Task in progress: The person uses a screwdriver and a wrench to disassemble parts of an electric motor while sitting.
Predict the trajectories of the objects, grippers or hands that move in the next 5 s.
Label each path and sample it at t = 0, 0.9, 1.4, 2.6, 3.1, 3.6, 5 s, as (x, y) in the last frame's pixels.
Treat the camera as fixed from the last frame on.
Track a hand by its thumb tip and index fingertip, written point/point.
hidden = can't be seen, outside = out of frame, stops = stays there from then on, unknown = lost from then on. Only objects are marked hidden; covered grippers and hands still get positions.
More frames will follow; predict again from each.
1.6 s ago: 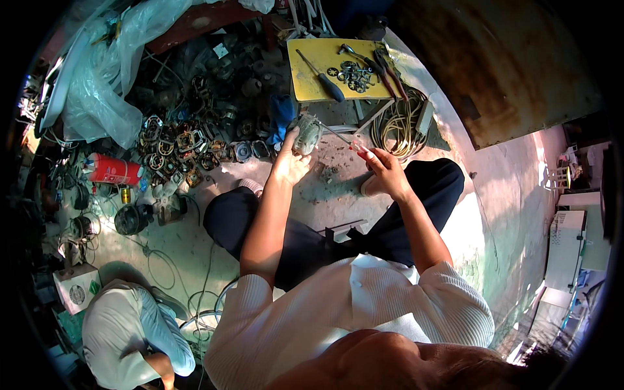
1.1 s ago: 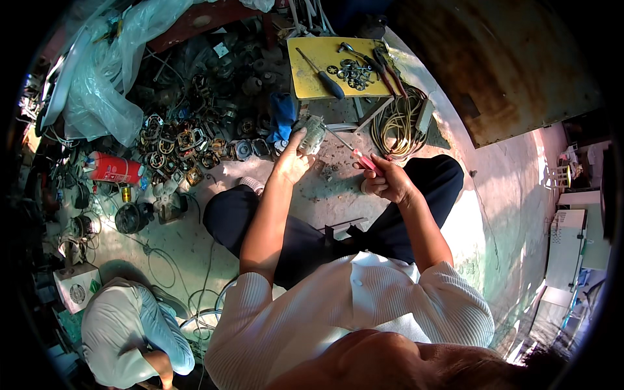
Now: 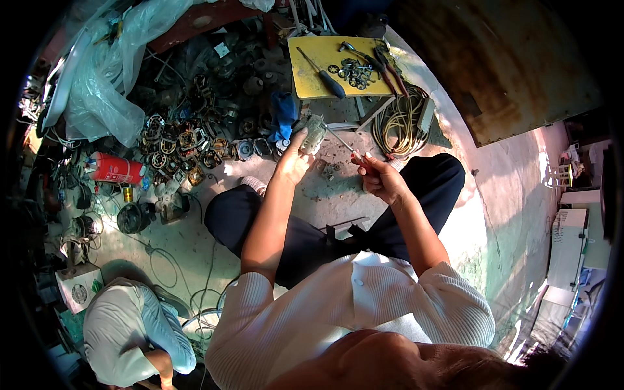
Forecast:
right hand: (369, 154)/(357, 162) (362, 162)/(363, 153) (364, 156)/(358, 161) (354, 165)/(355, 167) (359, 160)/(355, 162) (356, 161)/(355, 166) (355, 167)/(362, 162)

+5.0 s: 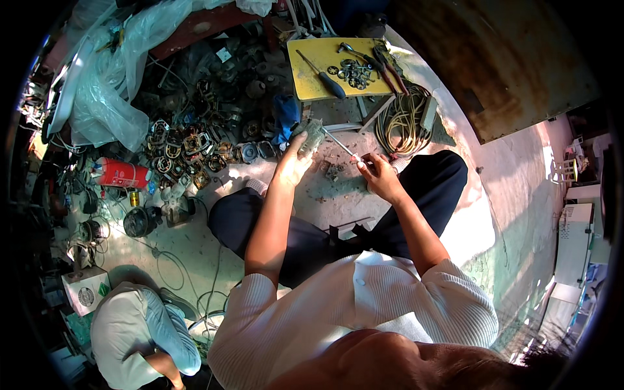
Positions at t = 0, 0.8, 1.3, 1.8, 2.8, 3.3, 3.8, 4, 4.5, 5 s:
small grey electric motor: (310, 137) (311, 138) (313, 120) (302, 83) (302, 81) (316, 79) stops
red-handled screwdriver: (352, 155) (354, 153) (370, 136) (348, 73) (342, 62) (349, 61) (357, 53) (343, 59) (355, 58) (357, 59)
blue-handled screwdriver: (322, 75) (322, 75) (322, 75) (322, 75) (319, 55) (316, 64) (246, 48) (256, 44) (267, 39) (267, 39)
left hand: (303, 134)/(309, 137) (304, 134)/(311, 135) (303, 113)/(309, 117) (305, 73)/(302, 94) (310, 76)/(292, 97) (297, 75)/(306, 58) (262, 52)/(262, 50) (272, 50)/(269, 46) (287, 46)/(277, 42) (287, 46)/(276, 42)
right hand: (357, 167)/(364, 161) (356, 166)/(362, 163) (369, 148)/(376, 146) (337, 91)/(350, 86) (330, 76)/(334, 73) (345, 82)/(350, 83) (358, 58)/(355, 64) (362, 60)/(359, 58) (382, 50)/(377, 55) (385, 51)/(378, 56)

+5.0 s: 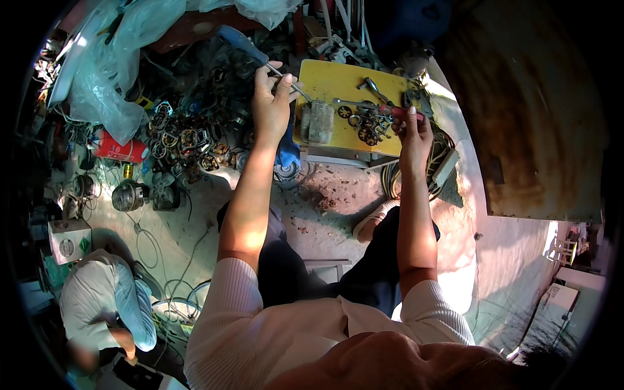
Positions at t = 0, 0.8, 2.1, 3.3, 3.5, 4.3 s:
left hand: (290, 76)/(281, 66) (290, 76)/(284, 67) (292, 80)/(286, 75) (300, 88)/(300, 87) stops
right hand: (414, 108)/(405, 111) (409, 111)/(394, 114) (407, 118)/(406, 114) (409, 119)/(408, 110) (409, 118)/(407, 111) (404, 118)/(407, 112)

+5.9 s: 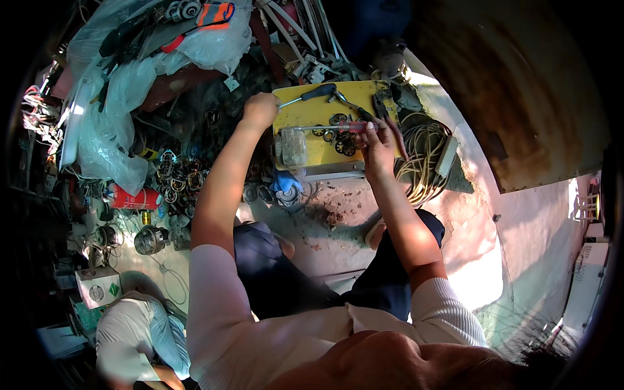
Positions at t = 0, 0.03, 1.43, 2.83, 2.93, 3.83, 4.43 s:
blue-handled screwdriver: (302, 97) (304, 98) (309, 118) stops
ratchet wrench: (351, 105) (351, 105) (235, 123) (256, 107) stops
left hand: (277, 112)/(276, 109) (279, 112)/(277, 109) (248, 126)/(251, 119) (276, 130)/(273, 117) (275, 130)/(273, 116) (274, 130)/(276, 120) (274, 128)/(277, 119)
right hand: (372, 124)/(372, 119) (371, 124)/(371, 119) (375, 123)/(375, 118) (378, 119)/(378, 115) (378, 119)/(377, 115) (382, 116)/(380, 106) (384, 122)/(384, 111)

